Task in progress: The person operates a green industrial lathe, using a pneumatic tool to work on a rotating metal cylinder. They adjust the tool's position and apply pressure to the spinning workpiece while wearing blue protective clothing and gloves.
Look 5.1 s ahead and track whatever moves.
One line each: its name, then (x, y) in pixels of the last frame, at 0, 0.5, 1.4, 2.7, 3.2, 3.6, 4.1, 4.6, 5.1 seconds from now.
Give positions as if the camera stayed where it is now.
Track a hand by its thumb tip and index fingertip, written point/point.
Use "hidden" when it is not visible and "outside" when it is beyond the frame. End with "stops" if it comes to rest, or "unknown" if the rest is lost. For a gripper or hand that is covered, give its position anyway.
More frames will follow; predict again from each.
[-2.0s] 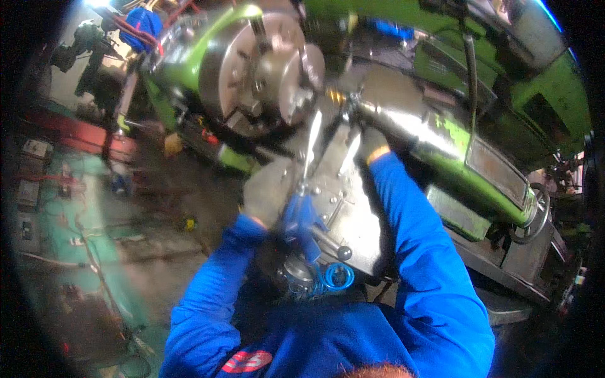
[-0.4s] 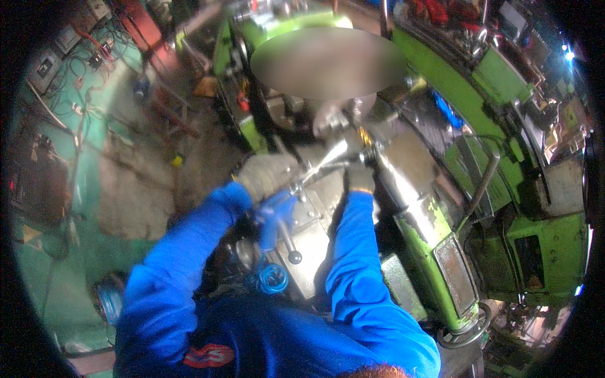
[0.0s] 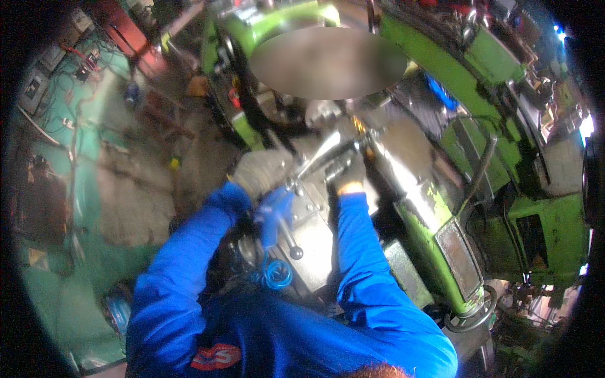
small steel wrench: (340, 169) (359, 162) (355, 165) (325, 149) (314, 155) (306, 154) (302, 149) (301, 152) (322, 160)
left hand: (292, 168)/(289, 162) (292, 167)/(289, 162) (292, 168)/(290, 163) (283, 168)/(286, 161) (281, 167)/(278, 159) (271, 166)/(268, 158) (262, 164)/(256, 157) (266, 168)/(265, 160) (274, 167)/(275, 161)
right hand: (358, 151)/(350, 153) (361, 160)/(353, 163) (359, 159)/(351, 163) (340, 149)/(342, 151) (330, 149)/(332, 146) (325, 140)/(326, 140) (322, 136)/(320, 136) (323, 142)/(320, 143) (337, 160)/(332, 159)

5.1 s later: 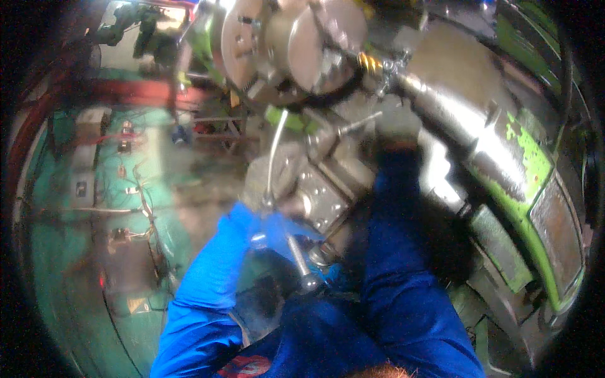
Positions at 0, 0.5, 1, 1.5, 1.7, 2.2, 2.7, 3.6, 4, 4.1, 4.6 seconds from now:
small steel wrench: (363, 122) (401, 218) (388, 266) (380, 291) (379, 296) hidden hidden hidden hidden hidden hidden
left hand: (295, 161)/(297, 152) (295, 151)/(300, 134) (284, 144)/(285, 127) (285, 151)/(283, 136) (287, 155)/(285, 139) (287, 158)/(286, 141) (210, 185)/(216, 166) (396, 260)/(379, 240) (390, 263)/(369, 242) (395, 263)/(373, 240) (392, 263)/(374, 239)
right hand: (380, 115)/(375, 116) (448, 238)/(463, 219) (408, 290)/(413, 279) (411, 260)/(416, 249) (415, 254)/(420, 243) (411, 270)/(422, 257) outside (542, 234)/(543, 224) (523, 219)/(521, 211) (521, 219)/(519, 211) (520, 225)/(520, 214)

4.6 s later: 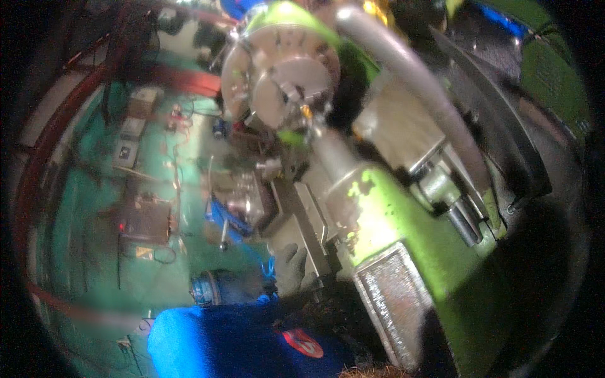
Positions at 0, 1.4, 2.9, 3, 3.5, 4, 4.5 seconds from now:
gold threaded tap with steel holder: (308, 114) hidden (322, 127) (316, 123) (315, 121) (304, 123) (320, 121)
left hand: (314, 273)/(303, 248) (238, 255)/(240, 249) (239, 215)/(242, 192) (243, 215)/(246, 191) (249, 214)/(248, 189) (244, 213)/(246, 192) (245, 214)/(247, 194)
right hand: (450, 291)/(461, 280) (381, 372)/(387, 374) (341, 133)/(350, 127) (331, 125)/(343, 123) (330, 131)/(343, 119) (319, 132)/(332, 126) (331, 102)/(344, 89)

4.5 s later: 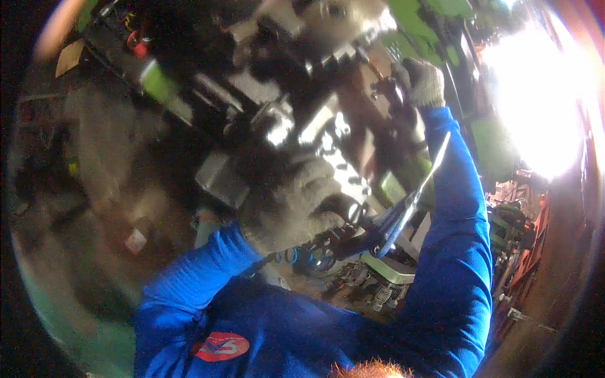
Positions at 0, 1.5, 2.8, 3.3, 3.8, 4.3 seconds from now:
left hand: (333, 217)/(337, 184) (386, 84)/(387, 78) (380, 82)/(375, 68) (380, 79)/(375, 67) (382, 81)/(375, 69) (380, 82)/(371, 70)
right hand: (394, 69)/(404, 65) (424, 103)/(428, 102) (428, 105)/(427, 103) stops

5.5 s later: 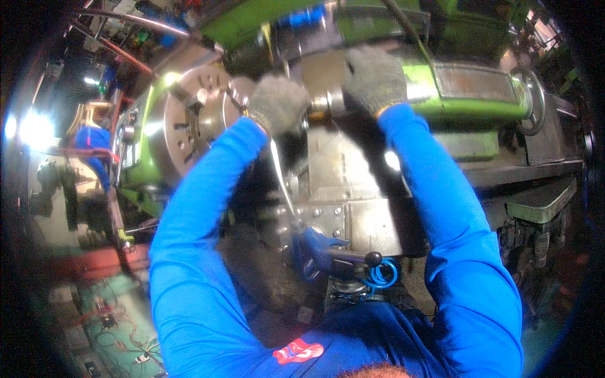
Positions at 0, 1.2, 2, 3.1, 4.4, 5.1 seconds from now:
gold threaded tap with steel holder: hidden hidden (290, 112) (290, 112) (288, 109) (303, 102)
left hand: (297, 106)/(294, 102) (305, 103)/(290, 108) (309, 168)/(307, 160) (300, 202)/(284, 181) (301, 226)/(299, 216) (294, 228)/(291, 216)
right hand: (353, 66)/(355, 61) (349, 65)/(355, 64) (349, 63)/(356, 56) (303, 91)/(304, 84) (291, 92)/(275, 90) (315, 101)/(313, 94)

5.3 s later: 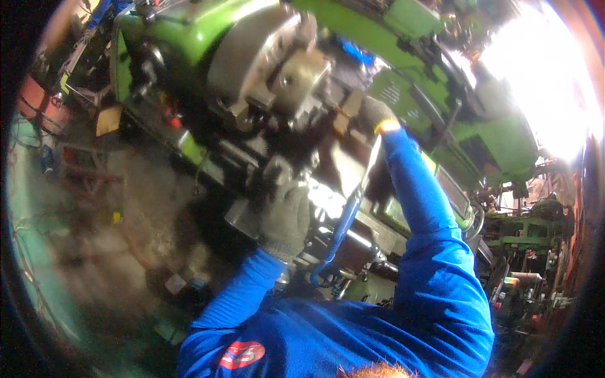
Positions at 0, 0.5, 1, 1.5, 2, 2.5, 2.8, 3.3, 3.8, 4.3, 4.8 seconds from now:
left hand: (307, 197)/(305, 185) (308, 198)/(306, 182) (305, 203)/(304, 189) (301, 201)/(301, 190) (309, 204)/(307, 192) (307, 204)/(308, 194) (308, 204)/(309, 194) (308, 204)/(309, 194) (320, 174)/(317, 158) (352, 118)/(354, 109) (352, 117)/(350, 110)
right hand: (350, 125)/(357, 117) (352, 116)/(356, 110) (354, 116)/(346, 105) (365, 117)/(365, 110) (363, 123)/(367, 123) (364, 126)/(358, 122) (361, 125)/(358, 123) (357, 125)/(363, 112) (385, 94)/(394, 92) (423, 148)/(425, 147) (426, 150)/(425, 150)

